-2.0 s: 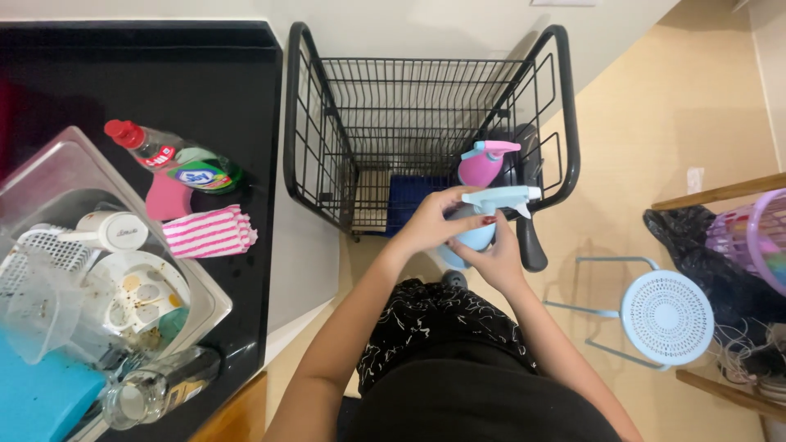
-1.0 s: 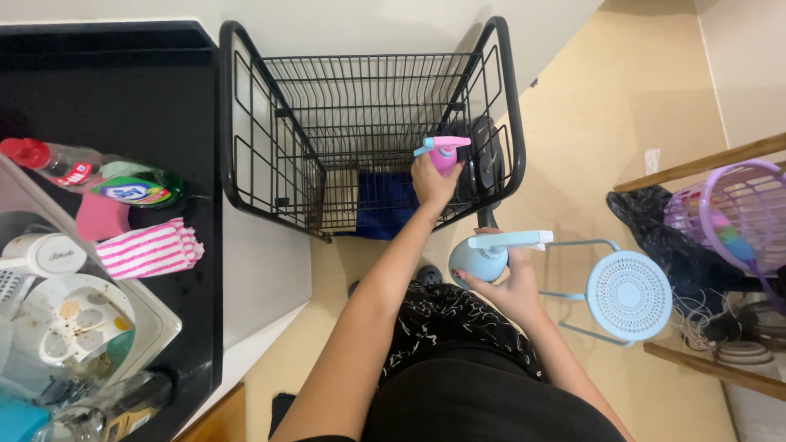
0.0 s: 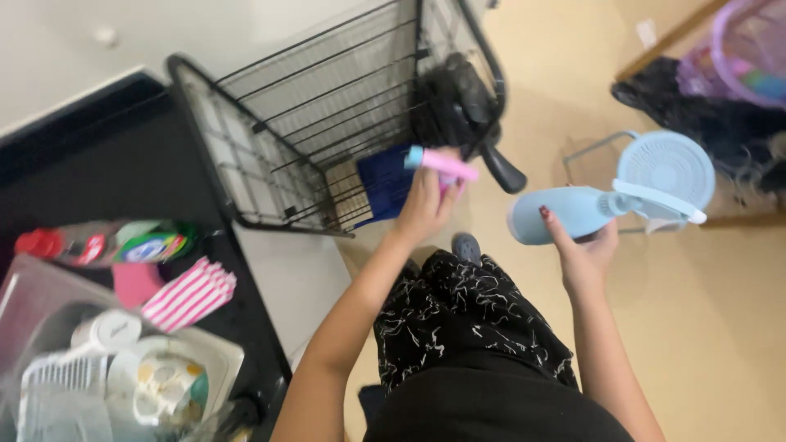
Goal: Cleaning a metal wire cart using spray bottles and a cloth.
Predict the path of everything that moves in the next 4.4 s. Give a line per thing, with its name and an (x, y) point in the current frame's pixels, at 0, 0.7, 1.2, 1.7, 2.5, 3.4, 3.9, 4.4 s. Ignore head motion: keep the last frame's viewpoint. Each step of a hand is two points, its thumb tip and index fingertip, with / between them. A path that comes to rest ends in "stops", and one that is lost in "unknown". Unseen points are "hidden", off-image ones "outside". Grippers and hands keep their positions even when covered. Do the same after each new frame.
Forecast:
light blue spray bottle: (577, 211) outside outside outside outside outside outside hidden
pink spray bottle: (445, 171) (650, 340) outside outside outside outside outside outside
left hand: (457, 185)/(449, 157) (682, 383)/(652, 363) outside outside outside outside (768, 420)/(762, 407) outside
right hand: (546, 215)/(578, 191) (753, 346)/outside outside outside outside outside (757, 282)/(763, 259) (574, 413)/(564, 405)

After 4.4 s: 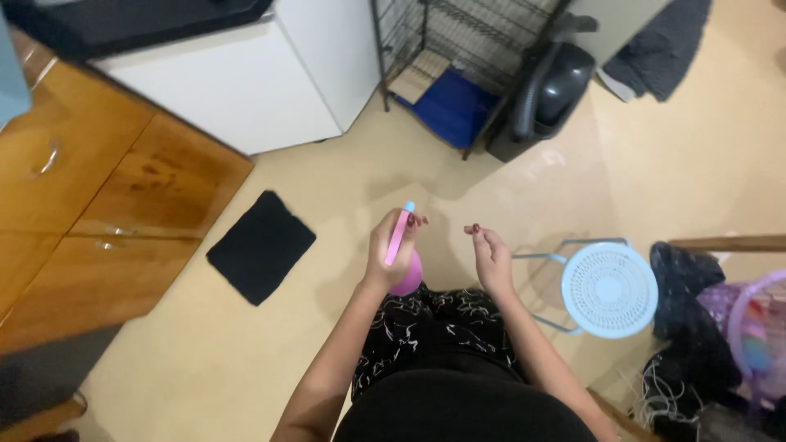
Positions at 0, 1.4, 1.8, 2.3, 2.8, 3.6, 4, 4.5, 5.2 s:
pink spray bottle: (404, 260) outside outside outside outside (477, 42) (499, 0) outside outside
pink and white striped cloth: outside outside outside outside (518, 121) (556, 151) (559, 97) (621, 39) (538, 94)
left hand: (414, 218)/(420, 222) outside outside outside outside (540, 31)/(523, 51) outside/(541, 10) outside outside
right hand: (478, 230)/(469, 230) outside outside outside (495, 32)/(513, 7) (570, 101)/(588, 104) (573, 32)/(611, 33) outside/(650, 4) (563, 36)/(591, 42)

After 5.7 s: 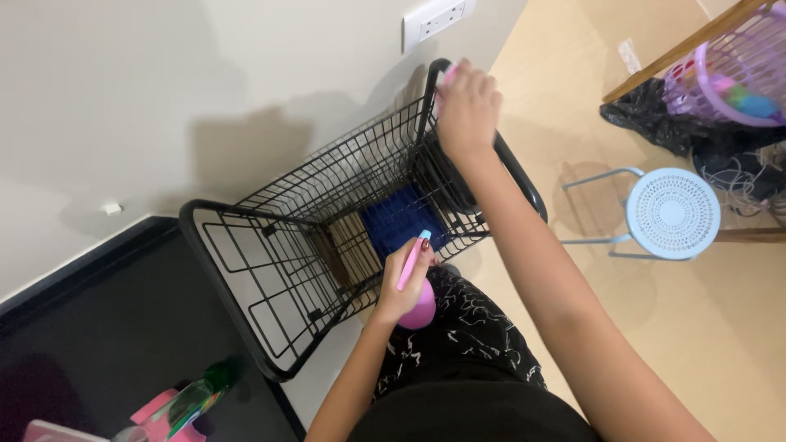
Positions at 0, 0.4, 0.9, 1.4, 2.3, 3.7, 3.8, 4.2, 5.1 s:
pink spray bottle: (415, 292) (433, 280) (452, 294) (469, 292) (415, 291) (413, 302) (411, 298) (403, 303) (394, 275)
pink and white striped cloth: (447, 79) (519, 208) (507, 117) (518, 226) (583, 229) (553, 215) (567, 203) (494, 193) (517, 112)
left hand: (428, 247)/(432, 259) (453, 233)/(453, 245) (471, 250)/(472, 258) (472, 244)/(474, 256) (407, 238)/(418, 249) (409, 249)/(417, 260) (406, 249)/(416, 259) (395, 250)/(406, 259) (386, 221)/(398, 232)
right hand: (439, 95)/(469, 64) (524, 206)/(532, 198) (500, 136)/(527, 111) (518, 235)/(530, 221) (597, 241)/(594, 233) (568, 211)/(555, 228) (581, 213)/(567, 227) (505, 182)/(497, 180) (532, 99)/(512, 103)

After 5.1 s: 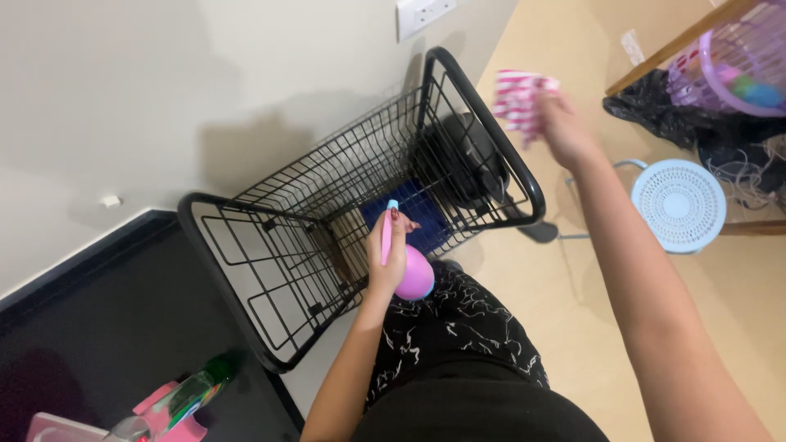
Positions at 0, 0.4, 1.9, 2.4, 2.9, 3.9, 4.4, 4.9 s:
pink spray bottle: (407, 266) (389, 252) (388, 245) (422, 268) (444, 279) (473, 321) (468, 314) (434, 335)
pink and white striped cloth: (522, 102) (452, 90) (537, 112) (539, 223) (563, 212) (540, 313) (537, 275) (492, 219)
left hand: (397, 213)/(409, 225) (380, 206)/(392, 217) (368, 202)/(384, 215) (412, 221)/(423, 236) (442, 229)/(449, 244) (507, 267)/(503, 285) (479, 266)/(485, 271) (413, 293)/(430, 294)
right hand: (537, 88)/(517, 93) (447, 71)/(446, 85) (534, 104)/(528, 112) (560, 217)/(542, 217) (572, 229)/(571, 211) (551, 321)/(537, 321) (549, 276)/(536, 270) (481, 233)/(478, 222)

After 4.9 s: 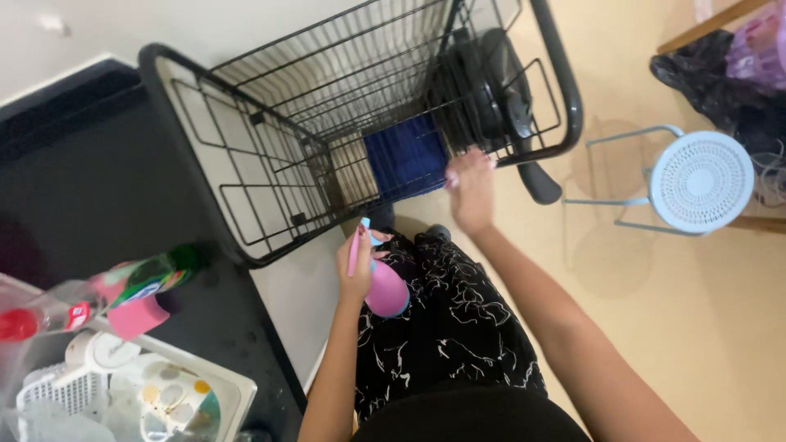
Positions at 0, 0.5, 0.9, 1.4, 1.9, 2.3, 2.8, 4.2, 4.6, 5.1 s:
pink spray bottle: (378, 280) (353, 283) (327, 298) (308, 306) (359, 261) (378, 219) (343, 213) (281, 225) (270, 212) (311, 182)
pink and white striped cloth: (464, 167) (430, 189) (412, 183) (314, 224) (515, 218) (532, 267) (498, 222) (199, 57) (261, 60) (405, 10)
left hand: (361, 231)/(383, 237) (328, 236)/(351, 241) (316, 258)/(329, 257) (296, 270)/(310, 269) (369, 207)/(375, 212) (382, 141)/(393, 165) (299, 150)/(324, 154) (242, 196)/(267, 185) (232, 183)/(260, 174) (299, 139)/(304, 131)
right hand: (449, 181)/(448, 167) (433, 195)/(420, 191) (403, 199)/(396, 193) (325, 238)/(305, 223) (522, 223)/(516, 209) (549, 268)/(537, 262) (519, 223)/(506, 218) (207, 74)/(176, 43) (292, 56)/(267, 35) (416, 34)/(411, 12)

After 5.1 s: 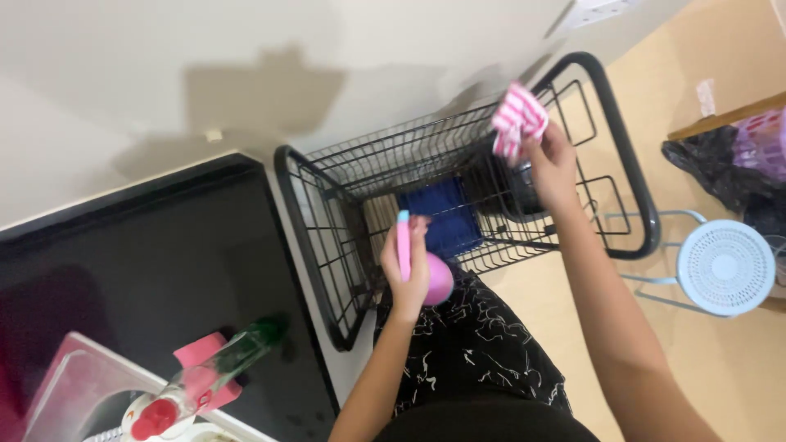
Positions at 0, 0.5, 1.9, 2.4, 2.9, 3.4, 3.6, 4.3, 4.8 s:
pink spray bottle: (425, 270) (497, 270) (487, 261) (417, 298) (395, 291) (396, 285) (405, 286) (413, 298) (404, 293)
pink and white striped cloth: (518, 122) (532, 223) (529, 159) (415, 139) (492, 131) (483, 150) (489, 170) (490, 194) (475, 186)
left hand: (418, 230)/(420, 221) (528, 228)/(524, 219) (522, 249)/(500, 232) (416, 263)/(416, 263) (393, 259)/(399, 257) (390, 255)/(399, 256) (405, 258)/(413, 258) (410, 263)/(416, 258) (396, 258)/(404, 255)
right hand: (526, 144)/(523, 123) (562, 220)/(534, 200) (548, 155)/(531, 149) (407, 146)/(417, 114) (493, 157)/(488, 127) (470, 153)/(477, 136) (478, 191)/(475, 172) (483, 217)/(473, 192) (490, 198)/(479, 187)

